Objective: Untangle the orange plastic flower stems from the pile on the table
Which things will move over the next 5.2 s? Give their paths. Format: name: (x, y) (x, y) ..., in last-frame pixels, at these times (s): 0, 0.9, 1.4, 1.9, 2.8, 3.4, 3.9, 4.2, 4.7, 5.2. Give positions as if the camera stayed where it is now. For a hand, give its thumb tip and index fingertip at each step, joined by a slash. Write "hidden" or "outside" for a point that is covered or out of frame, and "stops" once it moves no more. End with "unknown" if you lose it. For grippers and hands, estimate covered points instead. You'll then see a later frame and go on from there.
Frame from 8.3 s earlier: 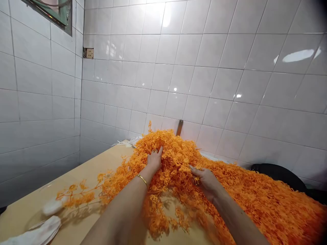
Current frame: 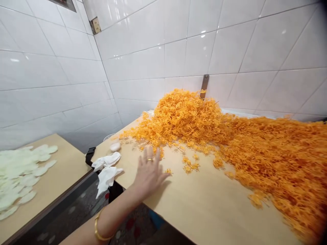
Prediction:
orange plastic flower stem: hidden hidden (193, 174) (260, 202) (281, 215) (253, 191) (238, 178) (242, 174) (247, 184) (251, 180)
left hand: (170, 175)/(160, 152) (276, 182)/(320, 194) (192, 162)/(191, 162) (194, 153)/(190, 142) (279, 182)/(273, 176) (244, 163)/(243, 163) (249, 166)/(244, 168) (248, 166)/(238, 170) (242, 165)/(235, 172) (244, 162)/(238, 168)

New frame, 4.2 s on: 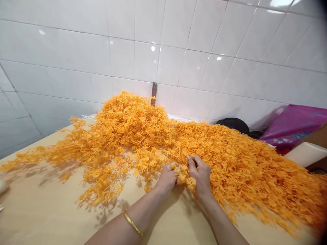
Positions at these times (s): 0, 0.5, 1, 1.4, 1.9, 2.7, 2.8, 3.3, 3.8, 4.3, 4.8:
orange plastic flower stem: (183, 176) (187, 184) (189, 180) (194, 188) (183, 183) (190, 189) (188, 189) (188, 189) (179, 176) (181, 180) (187, 181)
small clump of orange plastic flowers: hidden hidden hidden hidden hidden hidden hidden (189, 198) (194, 224) stops
left hand: (186, 167)/(180, 172) (183, 167)/(178, 176) (184, 164)/(180, 171) (192, 171)/(186, 172) (183, 164)/(178, 165) (191, 181)/(189, 177) (191, 183)/(189, 179) (194, 178)/(190, 177) (181, 169)/(178, 168) (184, 172)/(180, 171) (190, 178)/(190, 178)
right hand: (189, 158)/(192, 168) (232, 149)/(228, 156) (194, 162)/(194, 164) (195, 164)/(196, 171) (189, 170)/(187, 175) (189, 171)/(191, 175) (189, 172)/(189, 176) (196, 164)/(197, 171) (209, 160)/(212, 161) (184, 174)/(185, 171) (193, 169)/(194, 175)

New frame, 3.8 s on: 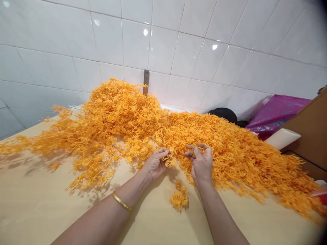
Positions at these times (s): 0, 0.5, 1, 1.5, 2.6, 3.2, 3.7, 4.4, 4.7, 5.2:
orange plastic flower stem: (169, 161) (171, 164) (176, 164) (176, 169) (162, 150) (163, 154) (163, 153) (163, 155) (159, 154) (158, 156)
left hand: (171, 154)/(168, 153) (174, 157)/(170, 156) (179, 161)/(179, 161) (180, 166)/(179, 165) (161, 145)/(161, 142) (165, 148)/(163, 149) (163, 147)/(162, 148) stops
right hand: (197, 144)/(200, 146) (174, 158)/(175, 156) (181, 154)/(183, 159) (214, 136)/(213, 135) (193, 161)/(193, 147) (185, 152)/(186, 146) (168, 150)/(167, 156) (188, 140)/(185, 137) (162, 158)/(159, 155) (162, 156)/(160, 159)

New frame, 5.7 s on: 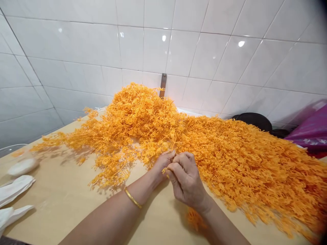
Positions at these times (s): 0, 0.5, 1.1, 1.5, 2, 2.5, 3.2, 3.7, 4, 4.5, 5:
orange plastic flower stem: (172, 157) (184, 155) (189, 171) (192, 178) (182, 173) (183, 176) (188, 194) (184, 195) (186, 193) (187, 213) (192, 207)
small clump of orange plastic flowers: (196, 219) (196, 219) (196, 219) (196, 219) (208, 197) hidden hidden hidden hidden hidden hidden
left hand: (179, 151)/(176, 156) (170, 143)/(183, 153) (188, 169)/(184, 168) (192, 168)/(188, 164) (179, 158)/(175, 158) (178, 160)/(174, 163) (184, 169)/(182, 174) (186, 178)/(181, 186) (184, 171)/(180, 178) (191, 185)/(186, 188) (197, 194)/(193, 194)
right hand: (172, 170)/(171, 175) (204, 151)/(201, 148) (189, 157)/(183, 152) (195, 156)/(190, 154) (208, 199)/(205, 191) (192, 174)/(194, 182) (220, 208)/(212, 186) (195, 213)/(187, 217) (263, 215)/(257, 205) (191, 187)/(189, 192) (197, 169)/(193, 173)

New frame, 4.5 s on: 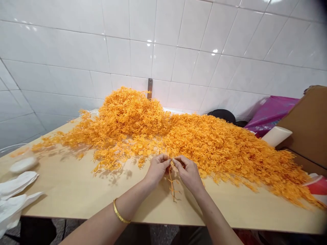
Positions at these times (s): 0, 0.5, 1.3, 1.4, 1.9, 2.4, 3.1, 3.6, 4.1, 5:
orange plastic flower stem: (171, 177) (174, 174) (174, 160) (175, 160) (178, 167) (177, 168) (175, 170) (173, 168) (161, 162) (172, 169)
left hand: (173, 160)/(170, 162) (177, 164)/(175, 165) (172, 147)/(172, 154) (173, 149)/(171, 154) (166, 150)/(165, 151) (170, 150)/(168, 154) (172, 145)/(170, 151) (170, 149)/(168, 152) (161, 143)/(160, 147) (171, 147)/(171, 151)
right hand: (173, 159)/(173, 165) (177, 148)/(176, 152) (179, 152)/(177, 154) (178, 151)/(177, 154) (178, 151)/(176, 153) (179, 151)/(175, 154) (171, 157)/(169, 156) (171, 157)/(170, 163) (168, 178)/(162, 180) (175, 154)/(172, 157)

